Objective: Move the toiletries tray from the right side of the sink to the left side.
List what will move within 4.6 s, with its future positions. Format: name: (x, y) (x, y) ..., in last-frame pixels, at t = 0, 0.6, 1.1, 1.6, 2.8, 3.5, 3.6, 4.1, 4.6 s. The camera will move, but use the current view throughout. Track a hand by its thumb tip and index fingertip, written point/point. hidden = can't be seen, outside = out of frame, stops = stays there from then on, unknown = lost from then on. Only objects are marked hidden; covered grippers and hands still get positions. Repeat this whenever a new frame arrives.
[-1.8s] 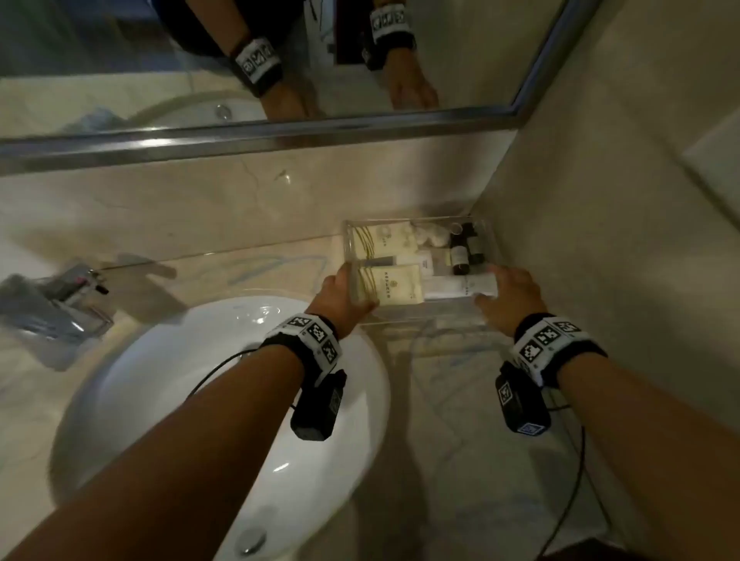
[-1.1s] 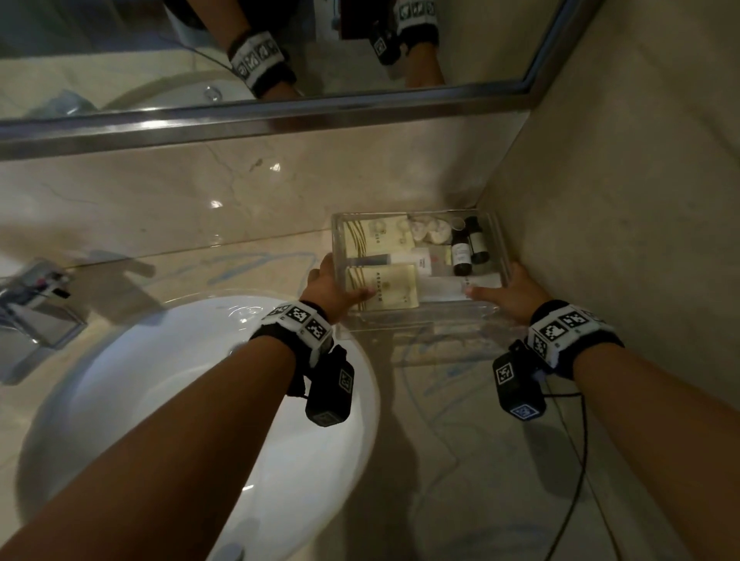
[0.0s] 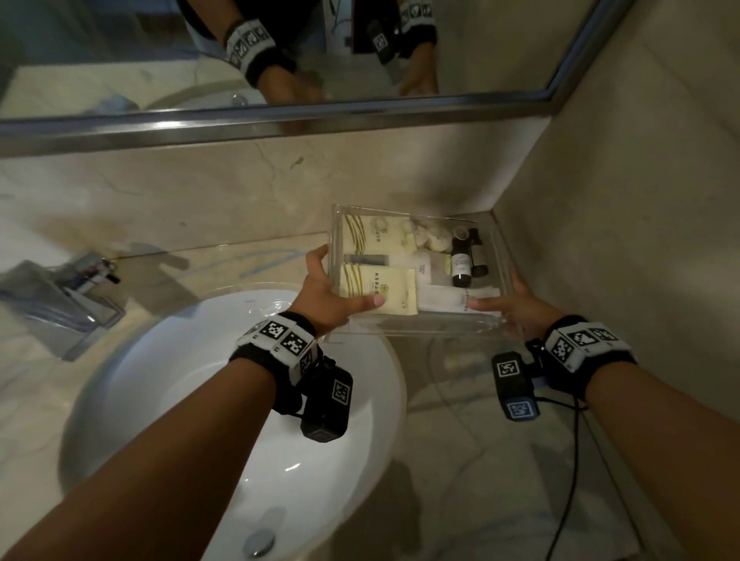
clear plastic toiletries tray: (422, 270) (356, 300) (302, 405) (128, 514) outside outside outside outside outside
left hand: (379, 299)/(331, 247) (294, 358)/(234, 272) (215, 466)/(141, 408) outside outside outside outside outside outside
right hand: (462, 305)/(497, 270) (420, 342)/(450, 275) (395, 452)/(414, 325) (234, 532)/(283, 385) outside/(38, 413) outside outside outside/(0, 314) outside/(1, 303)

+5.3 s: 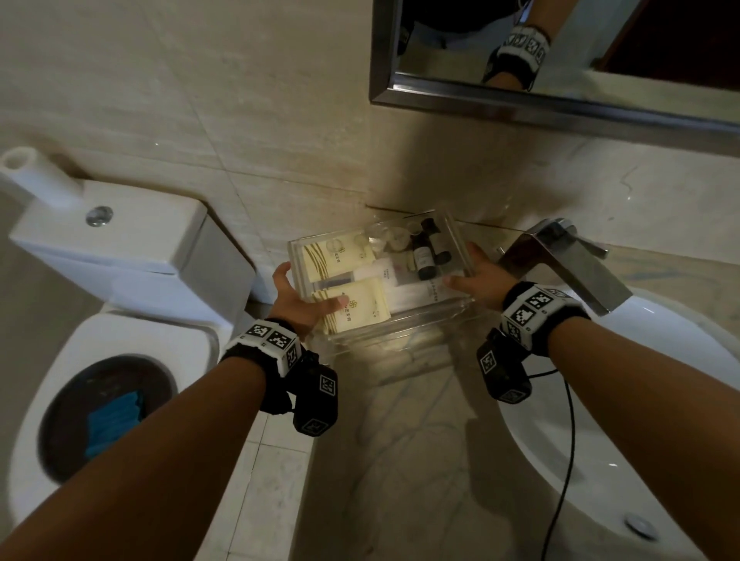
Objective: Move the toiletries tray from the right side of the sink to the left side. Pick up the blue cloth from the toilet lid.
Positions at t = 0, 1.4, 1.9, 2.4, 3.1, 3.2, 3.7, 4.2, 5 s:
clear plastic toiletries tray: (380, 280) (411, 308) (419, 306) (404, 299) (424, 286) (425, 284) (423, 285) (428, 264) (428, 264)
left hand: (342, 300)/(292, 270) (359, 319)/(309, 290) (376, 313)/(353, 266) (357, 326)/(334, 299) (381, 305)/(367, 279) (383, 302)/(369, 277) (351, 304)/(339, 268) (130, 365)/(100, 317) outside
right hand: (444, 276)/(462, 242) (465, 345)/(481, 305) (469, 347)/(490, 305) (469, 305)/(479, 280) (479, 300)/(489, 274) (480, 298)/(492, 272) (457, 303)/(468, 278) (270, 314)/(266, 281) outside

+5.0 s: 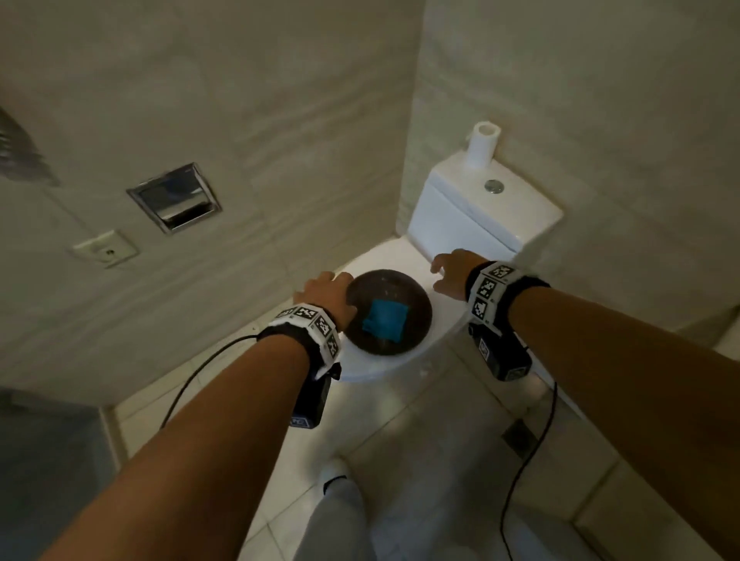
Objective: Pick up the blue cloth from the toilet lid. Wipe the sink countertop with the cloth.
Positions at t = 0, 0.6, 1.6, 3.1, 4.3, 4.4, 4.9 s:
blue cloth: (386, 319) (386, 319) (387, 313) (544, 342) outside outside outside
left hand: (354, 308)/(348, 279) (355, 307)/(353, 289) (374, 312)/(374, 312) (526, 293)/(528, 295) outside outside outside
right hand: (435, 283)/(435, 269) (402, 312)/(401, 304) (399, 317)/(396, 316) (560, 322)/(564, 330) outside outside outside

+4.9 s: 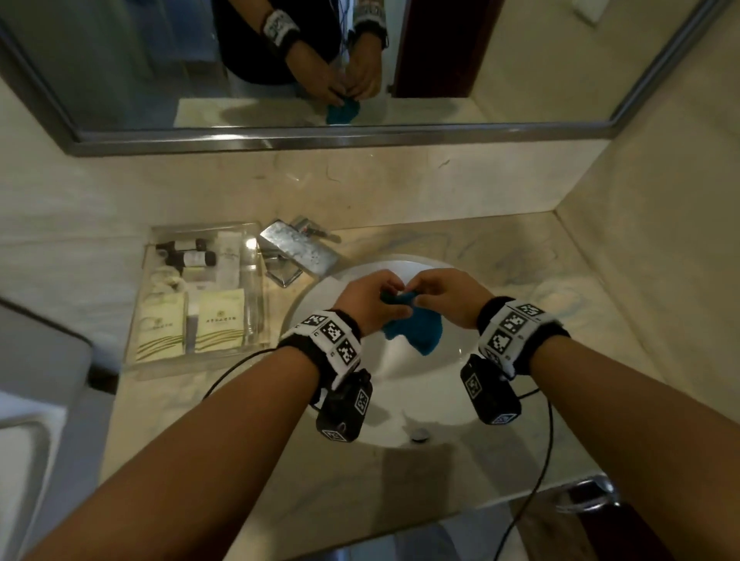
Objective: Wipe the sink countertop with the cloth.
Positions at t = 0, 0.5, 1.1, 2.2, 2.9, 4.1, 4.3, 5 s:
blue cloth: (414, 323) (453, 301) (445, 274) (352, 236) (359, 237) (378, 241) (406, 232) (385, 235)
left hand: (409, 308)/(402, 292) (441, 266)/(448, 257) (434, 263)/(431, 256) (363, 272)/(351, 250) (356, 277)/(342, 251) (369, 251)/(346, 234) stops
right hand: (415, 301)/(406, 296) (448, 284)/(440, 289) (438, 269)/(441, 268) (363, 247)/(351, 237) (377, 241)/(352, 235) (379, 241)/(391, 247) (419, 238)/(410, 228) (389, 240)/(381, 234)

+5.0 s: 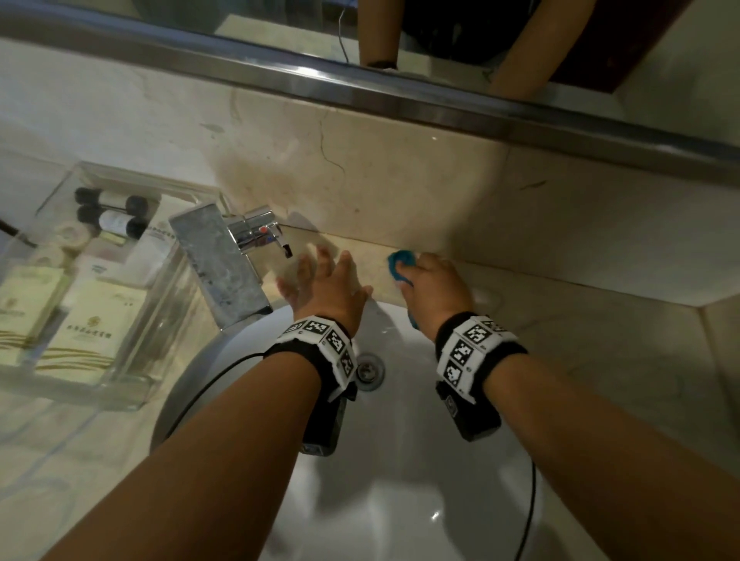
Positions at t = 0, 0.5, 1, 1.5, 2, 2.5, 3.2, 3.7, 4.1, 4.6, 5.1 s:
blue cloth: (402, 266) (396, 280) (396, 298) (360, 279) (406, 261) (395, 254) (362, 277) (422, 286) (423, 269) (462, 267) (452, 276)
left hand: (367, 284)/(347, 248) (367, 284)/(349, 250) (366, 284)/(347, 250) (352, 284)/(335, 247) (355, 292)/(338, 251) (345, 284)/(336, 244) (335, 282)/(321, 250) (414, 287)/(403, 248) (417, 289)/(403, 249) (416, 295)/(404, 250) (405, 290)/(404, 250)
right hand: (405, 277)/(399, 262) (414, 292)/(401, 284) (410, 296)/(402, 294) (371, 295)/(357, 284) (412, 283)/(404, 267) (397, 261)/(396, 266) (383, 291)/(363, 279) (439, 306)/(419, 276) (432, 285)/(426, 266) (476, 284)/(461, 266) (471, 284)/(453, 274)

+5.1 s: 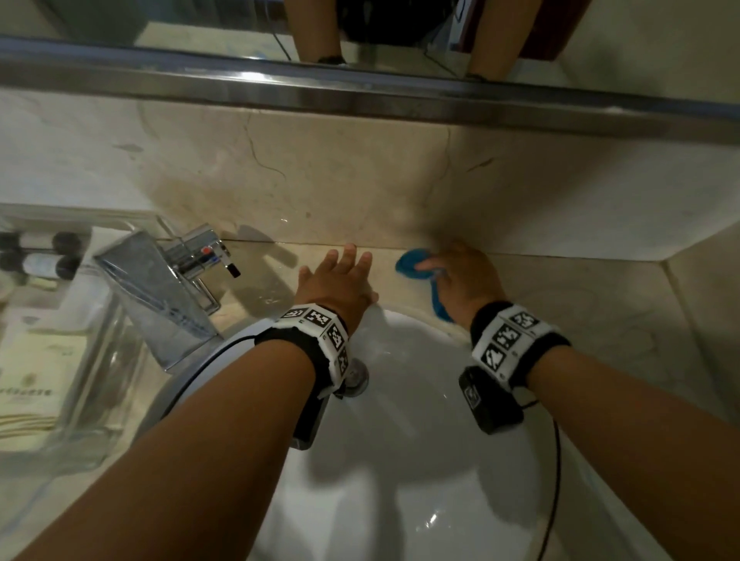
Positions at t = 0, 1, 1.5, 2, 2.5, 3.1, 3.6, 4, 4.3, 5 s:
blue cloth: (419, 267) (429, 281) (408, 291) (416, 299) (416, 288) (412, 285) (404, 269) (386, 275) (374, 282) (402, 311)
left hand: (373, 289)/(367, 248) (375, 290)/(368, 248) (374, 290)/(367, 247) (373, 290)/(367, 248) (372, 290)/(367, 247) (358, 287)/(356, 248) (359, 285)/(357, 246) (349, 286)/(337, 242) (348, 288)/(333, 244) (342, 283)/(333, 243)
right hand: (439, 273)/(420, 265) (419, 291)/(452, 259) (420, 301)/(400, 290) (431, 302)/(417, 300) (425, 295)/(408, 281) (408, 287)/(404, 272) (413, 264)/(393, 249) (401, 277)/(375, 266) (387, 284)/(363, 274) (413, 310)/(381, 304)

